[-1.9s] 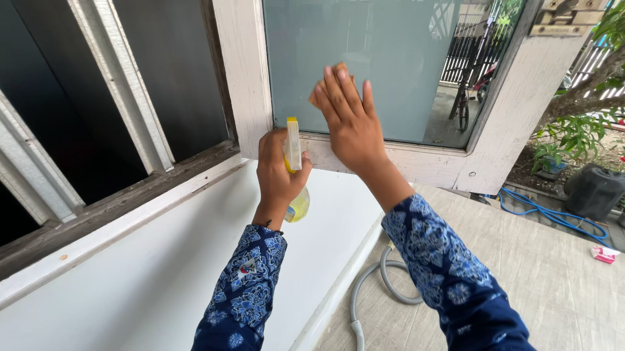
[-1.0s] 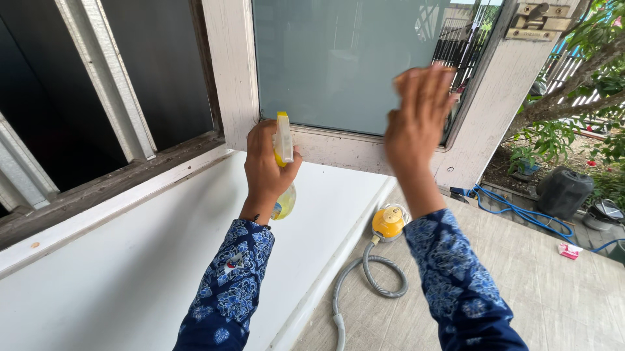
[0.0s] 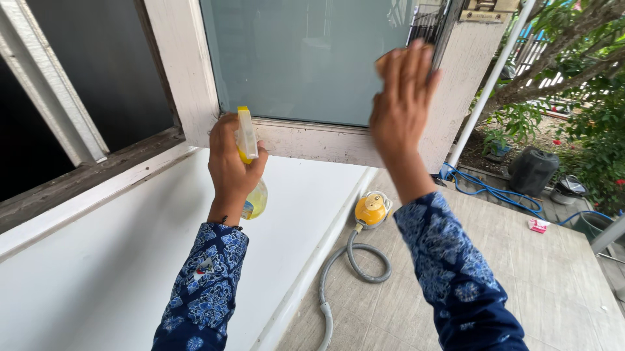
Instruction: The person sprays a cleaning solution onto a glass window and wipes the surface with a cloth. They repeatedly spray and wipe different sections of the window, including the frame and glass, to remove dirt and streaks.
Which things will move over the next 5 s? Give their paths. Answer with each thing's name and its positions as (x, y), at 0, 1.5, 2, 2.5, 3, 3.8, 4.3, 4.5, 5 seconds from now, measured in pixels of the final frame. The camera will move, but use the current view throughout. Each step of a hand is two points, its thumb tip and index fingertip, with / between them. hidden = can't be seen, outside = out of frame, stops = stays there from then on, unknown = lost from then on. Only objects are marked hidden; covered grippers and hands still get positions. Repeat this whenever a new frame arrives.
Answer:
yellow spray bottle: (250, 162) outside outside (241, 335) (225, 167) outside outside outside outside
small orange-brown cloth: (400, 66) (385, 154) (358, 160) (364, 157) (315, 75) outside outside outside outside
left hand: (260, 143)/(242, 121) outside/(222, 326) outside/(224, 331) (247, 308)/(236, 276) (233, 145)/(230, 122) outside outside outside outside
right hand: (388, 89)/(399, 49) (392, 177)/(379, 152) (360, 182)/(346, 158) (364, 179)/(353, 151) (318, 92)/(299, 67) outside outside outside outside

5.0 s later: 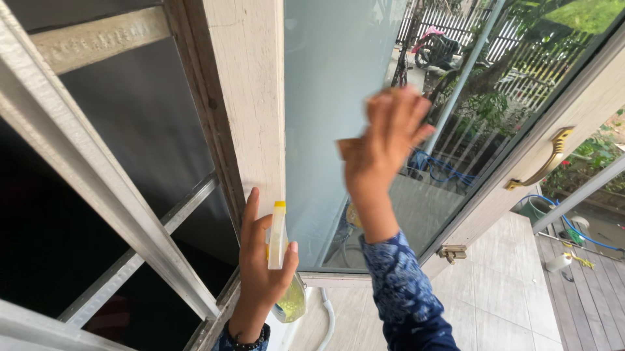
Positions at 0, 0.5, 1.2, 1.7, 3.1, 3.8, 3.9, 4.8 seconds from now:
yellow spray bottle: (282, 263) (274, 263) (269, 267) (260, 267) (276, 269) (291, 279) (297, 282) (297, 291)
small orange-brown cloth: (376, 127) (394, 90) (368, 97) (442, 124) (398, 131) (458, 183) (449, 185) (358, 235)
left hand: (292, 242)/(279, 221) (281, 238)/(269, 217) (277, 241)/(267, 222) (268, 241)/(258, 218) (281, 245)/(269, 216) (297, 258)/(285, 229) (301, 261)/(291, 232) (304, 272)/(295, 243)
right hand: (356, 129)/(387, 100) (384, 92)/(401, 53) (356, 104)/(370, 66) (432, 124)/(460, 98) (390, 136)/(407, 104) (450, 192)/(478, 173) (438, 194)/(467, 173) (344, 235)/(364, 219)

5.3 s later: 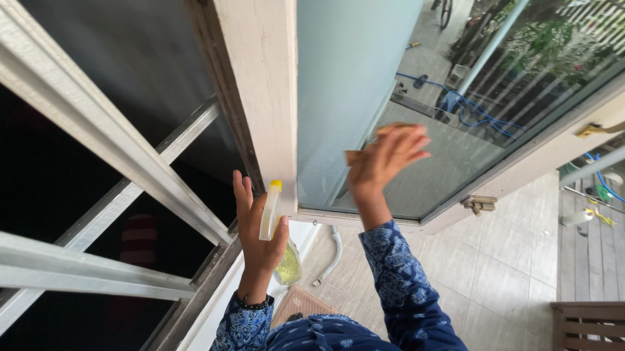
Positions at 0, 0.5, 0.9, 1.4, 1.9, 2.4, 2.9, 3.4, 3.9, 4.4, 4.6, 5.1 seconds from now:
yellow spray bottle: (276, 235) (252, 243) (262, 238) (276, 235) (278, 240) (284, 243) (290, 248) (291, 249) (301, 250) (291, 250) stops
small orange-brown cloth: (376, 142) (354, 179) (357, 158) (332, 182) (331, 182) (377, 192) (386, 195) (364, 169) (450, 176) (399, 205) (461, 188) (385, 192)
left hand: (284, 215)/(275, 190) (257, 224)/(249, 201) (270, 220)/(264, 195) (284, 217)/(277, 193) (286, 221)/(279, 199) (293, 226)/(289, 202) (299, 232)/(296, 208) (300, 235)/(295, 211) (309, 238)/(304, 213) (299, 238)/(291, 213) stops
right hand: (372, 143)/(398, 127) (339, 176)/(361, 162) (339, 161)/(363, 147) (333, 192)/(323, 180) (332, 190)/(322, 178) (367, 197)/(374, 184) (372, 191)/(393, 185) (340, 181)/(367, 157) (448, 177)/(482, 166) (382, 210)/(392, 194) (454, 190)/(487, 178) (380, 193)/(399, 180)

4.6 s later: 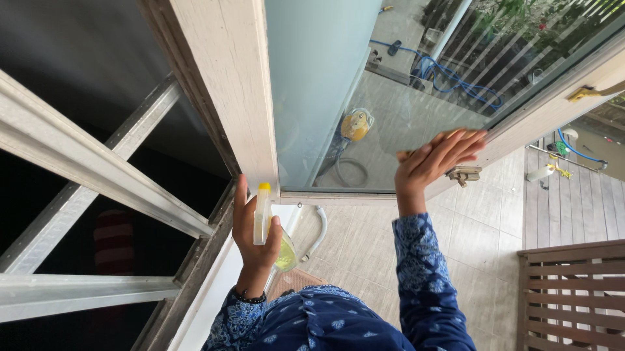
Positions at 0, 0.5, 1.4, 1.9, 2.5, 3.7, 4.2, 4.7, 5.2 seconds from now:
yellow spray bottle: (269, 230) (270, 233) (252, 235) (246, 238) (252, 238) (259, 239) (255, 243) (264, 250) (303, 253)
small orange-brown cloth: (435, 144) (361, 159) (436, 117) (312, 143) (323, 124) (307, 174) (301, 179) (390, 190) (390, 190)
left hand: (276, 218)/(264, 193) (277, 221)/(265, 197) (257, 221)/(242, 201) (252, 221)/(237, 200) (257, 223)/(240, 206) (265, 224)/(251, 207) (260, 228)/(248, 211) (268, 234)/(257, 217) (311, 238)/(303, 220)
right hand: (428, 147)/(458, 131) (356, 161)/(373, 145) (432, 123)/(468, 103) (295, 154)/(310, 128) (304, 135)/(318, 108) (315, 187)/(304, 180) (303, 189)/(297, 180) (389, 192)/(391, 185) (385, 194)/(399, 180)

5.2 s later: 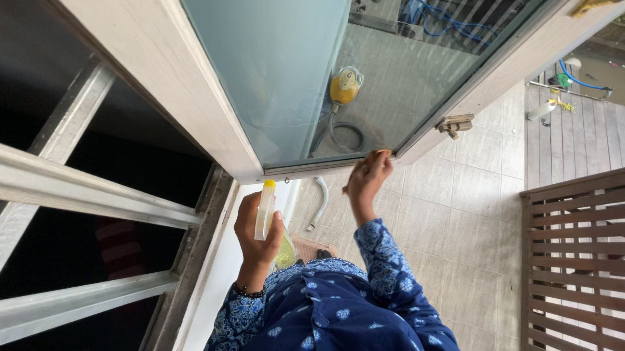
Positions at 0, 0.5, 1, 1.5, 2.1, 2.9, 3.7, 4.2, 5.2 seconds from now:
yellow spray bottle: (270, 229) (309, 217) (323, 215) (317, 214) (303, 215) (294, 214) (276, 215) (279, 213) (286, 216)
small orange-brown cloth: (376, 159) (369, 158) (364, 161) (383, 170) (393, 159) (360, 157) (299, 168) (303, 150) (361, 164)
left hand: (279, 213)/(269, 195) (318, 201)/(309, 182) (334, 199)/(324, 181) (327, 199)/(318, 180) (311, 198)/(302, 180) (301, 197)/(292, 181) (283, 197)/(272, 181) (285, 196)/(275, 181) (293, 196)/(283, 181)
right hand: (370, 164)/(385, 148) (362, 170)/(378, 149) (359, 176)/(366, 153) (385, 168)/(397, 159) (384, 165)/(399, 149) (355, 167)/(357, 146) (307, 184)/(294, 165) (310, 169)/(299, 146) (365, 167)/(358, 159)

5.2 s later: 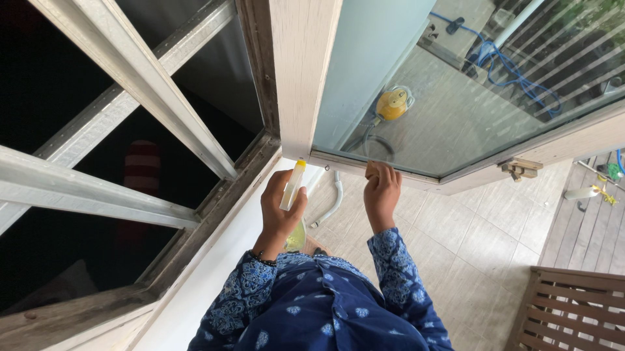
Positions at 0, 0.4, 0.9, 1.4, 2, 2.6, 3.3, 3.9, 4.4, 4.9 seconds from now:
yellow spray bottle: (292, 206) (300, 206) (336, 206) (369, 208) (385, 216) (385, 218) (345, 211) (288, 203) (245, 203) (234, 203)
small orange-brown cloth: (375, 172) (331, 161) (403, 173) (438, 184) (451, 188) (440, 182) (375, 184) (322, 171) (297, 137) (277, 141)
left hand: (304, 188)/(297, 171) (310, 188)/(304, 171) (348, 190)/(343, 173) (382, 195)/(378, 178) (400, 203)/(398, 185) (399, 207)/(398, 187) (357, 198)/(355, 180) (298, 187)/(292, 171) (253, 185)/(248, 169) (244, 186)/(240, 168)
right hand: (379, 176)/(373, 166) (335, 175)/(328, 155) (405, 179)/(405, 164) (441, 194)/(449, 176) (455, 197)/(462, 179) (433, 196)/(448, 176) (372, 202)/(379, 179) (320, 183)/(317, 167) (309, 146)/(305, 128) (272, 144)/(281, 132)

